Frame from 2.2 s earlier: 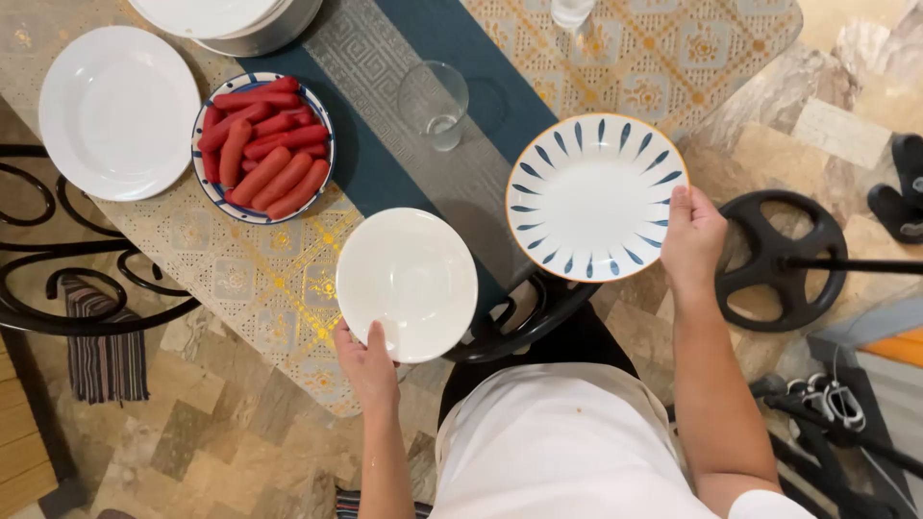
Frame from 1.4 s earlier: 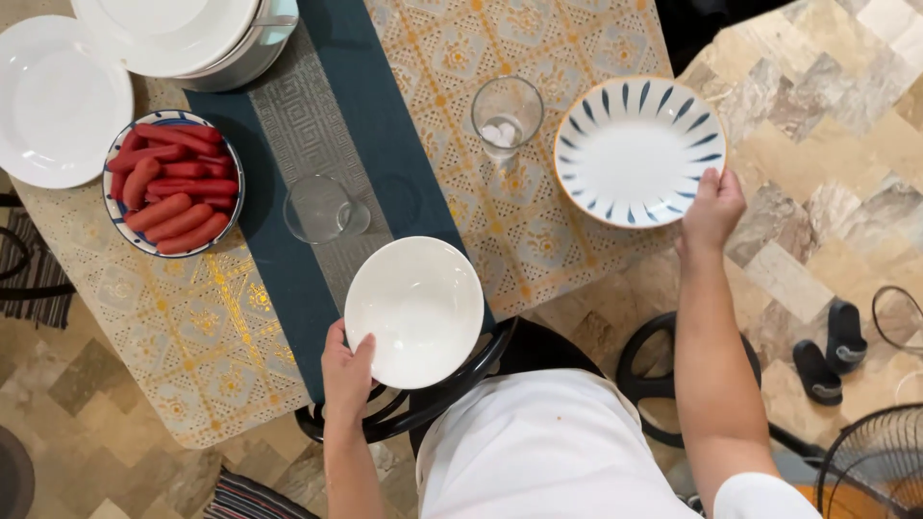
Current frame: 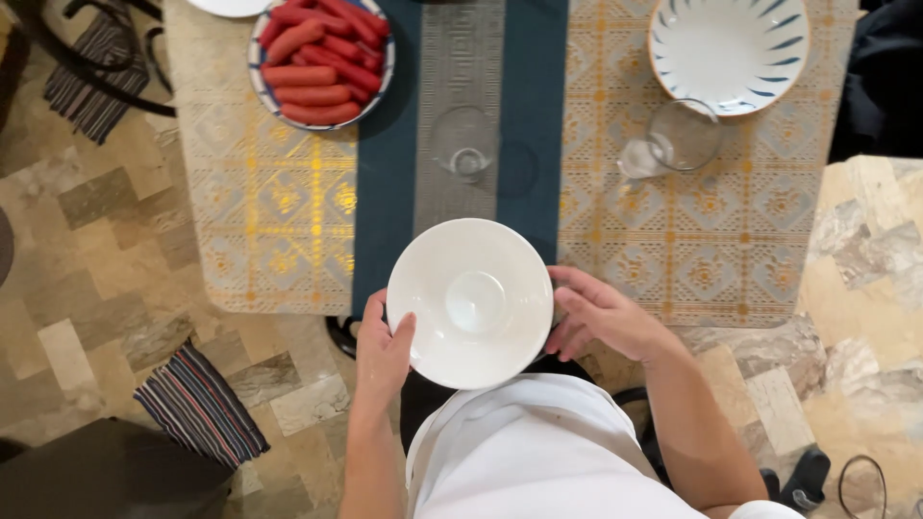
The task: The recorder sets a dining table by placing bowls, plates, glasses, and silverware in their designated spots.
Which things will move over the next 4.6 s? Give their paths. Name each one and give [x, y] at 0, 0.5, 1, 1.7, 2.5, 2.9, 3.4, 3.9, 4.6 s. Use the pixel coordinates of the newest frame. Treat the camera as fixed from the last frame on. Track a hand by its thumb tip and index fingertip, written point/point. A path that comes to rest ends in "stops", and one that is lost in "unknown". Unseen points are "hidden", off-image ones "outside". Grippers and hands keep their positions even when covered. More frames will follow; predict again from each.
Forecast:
plain white bowl: [470, 303] [260, 357] [108, 342] outside outside outside outside outside outside
left hand: [407, 315]/[402, 294] [193, 389]/[186, 362] [77, 392]/[67, 372] outside outside outside outside outside outside
right hand: [564, 294]/[545, 272] [326, 336]/[319, 310] [136, 302]/[133, 299] outside outside outside outside outside outside

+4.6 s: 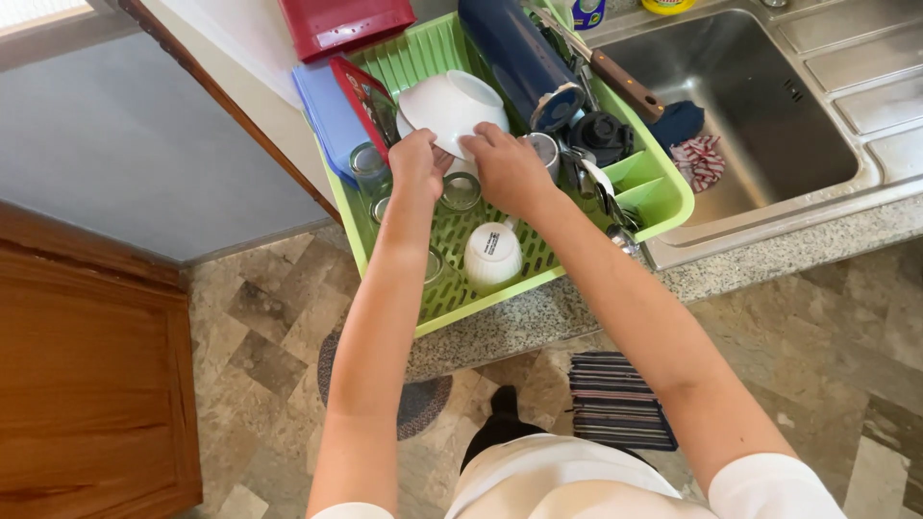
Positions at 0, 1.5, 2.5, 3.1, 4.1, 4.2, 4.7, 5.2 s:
left hand: [431, 135]/[425, 130] outside outside outside unknown
right hand: [480, 159]/[466, 141] outside outside outside unknown

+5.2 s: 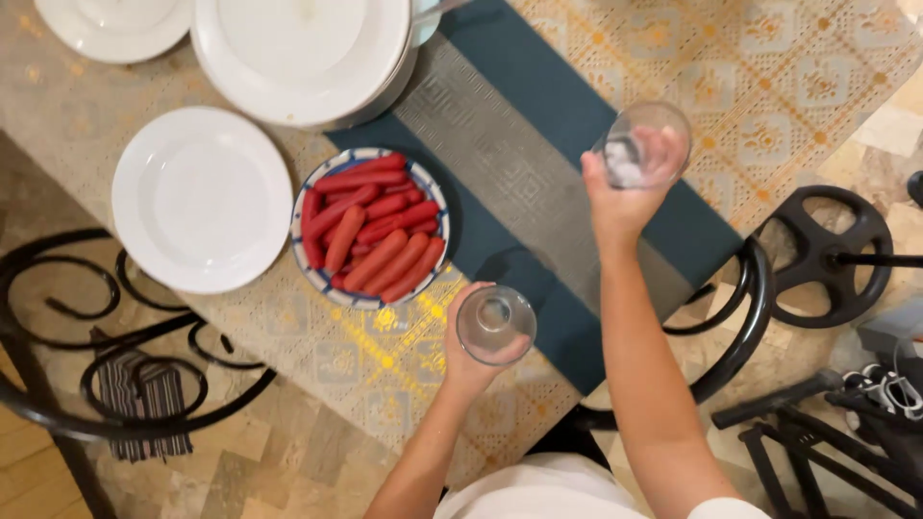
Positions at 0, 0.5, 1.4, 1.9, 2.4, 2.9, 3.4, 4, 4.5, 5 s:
empty clear drinking glass: [496, 323] outside outside outside outside outside outside outside outside outside
clear drinking glass with ice: [643, 147] [372, 472] outside outside outside outside outside outside outside outside
left hand: [530, 344]/[474, 286] [355, 507]/[282, 468] outside outside outside outside outside outside outside outside
right hand: [580, 154]/[667, 131] [348, 472]/[393, 416] outside outside outside outside outside outside outside outside

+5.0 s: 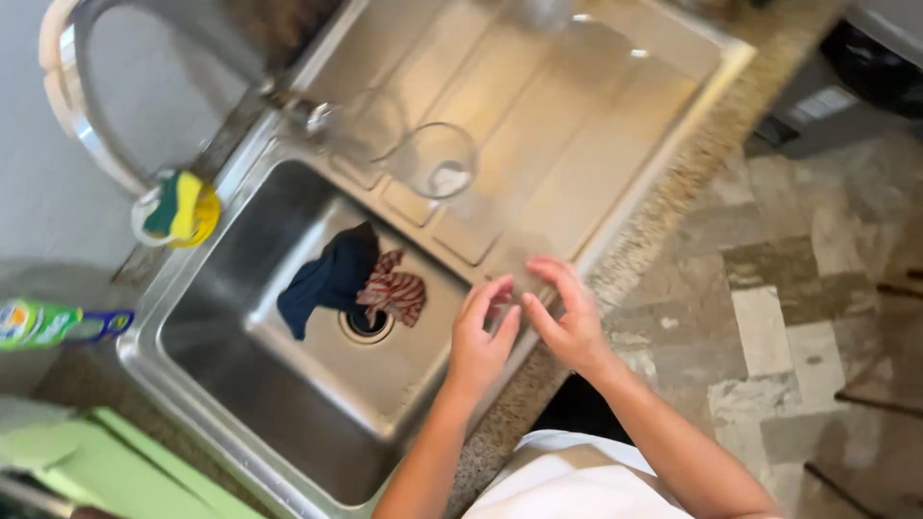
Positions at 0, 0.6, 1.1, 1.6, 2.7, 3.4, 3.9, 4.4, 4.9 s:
left hand: [519, 309]/[510, 277] outside outside outside outside outside outside outside outside
right hand: [523, 299]/[527, 264] outside outside outside outside outside outside outside outside

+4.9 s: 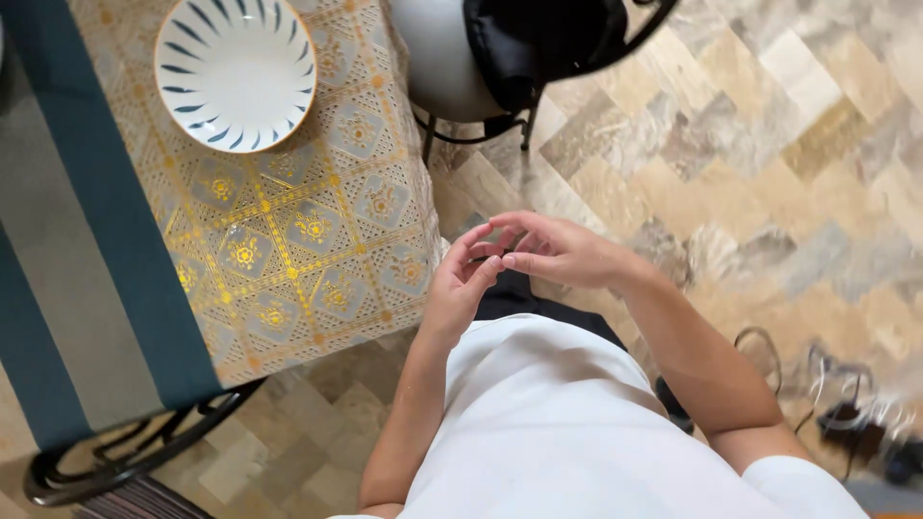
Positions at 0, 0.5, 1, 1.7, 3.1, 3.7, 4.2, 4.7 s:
left hand: [497, 258]/[489, 224] [526, 74]/[516, 56] outside outside outside outside outside outside
right hand: [509, 262]/[489, 228] [552, 76]/[521, 48] outside outside outside outside outside outside

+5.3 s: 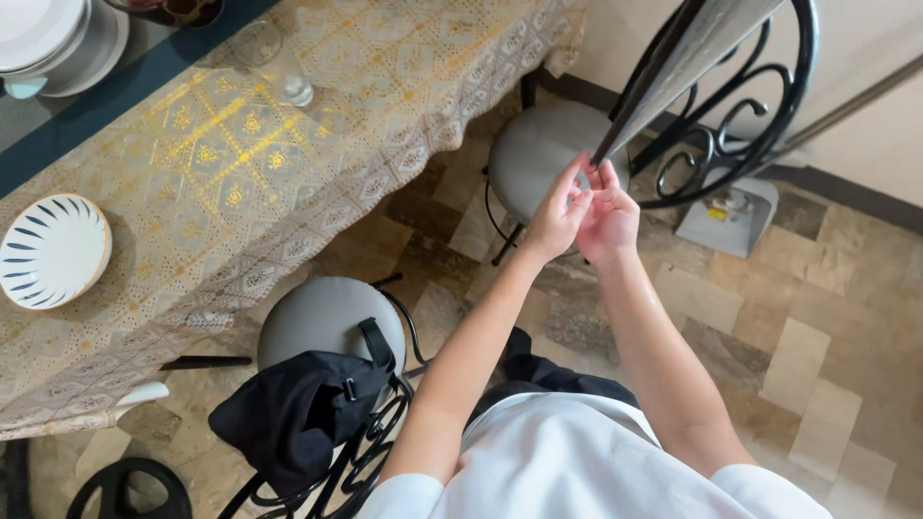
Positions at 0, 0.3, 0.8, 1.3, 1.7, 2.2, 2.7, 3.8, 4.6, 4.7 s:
dark-framed mesh screen panel: [689, 61] [729, 158] outside outside outside outside outside outside hidden hidden
black metal chair with gray seat: [584, 147] [584, 147] [584, 147] [584, 147] [584, 147] [584, 147] [602, 150] [579, 175] [541, 223] [539, 221]
left hand: [592, 193]/[587, 157] [658, 262]/[662, 216] [691, 305]/[688, 263] [802, 267]/[798, 237] [814, 259]/[802, 231] [698, 230]/[689, 215] [677, 159]/[666, 156] [702, 180]/[675, 186] [592, 277]/[579, 261] [582, 279]/[573, 263]
right hand: [593, 195]/[602, 155] [648, 247]/[673, 210] [757, 290]/[784, 285] [820, 251]/[906, 262] [866, 250]/outside [698, 220]/[696, 212] [656, 164]/[652, 157] [658, 117]/[655, 108] [606, 189]/[596, 171] [613, 221]/[594, 218]

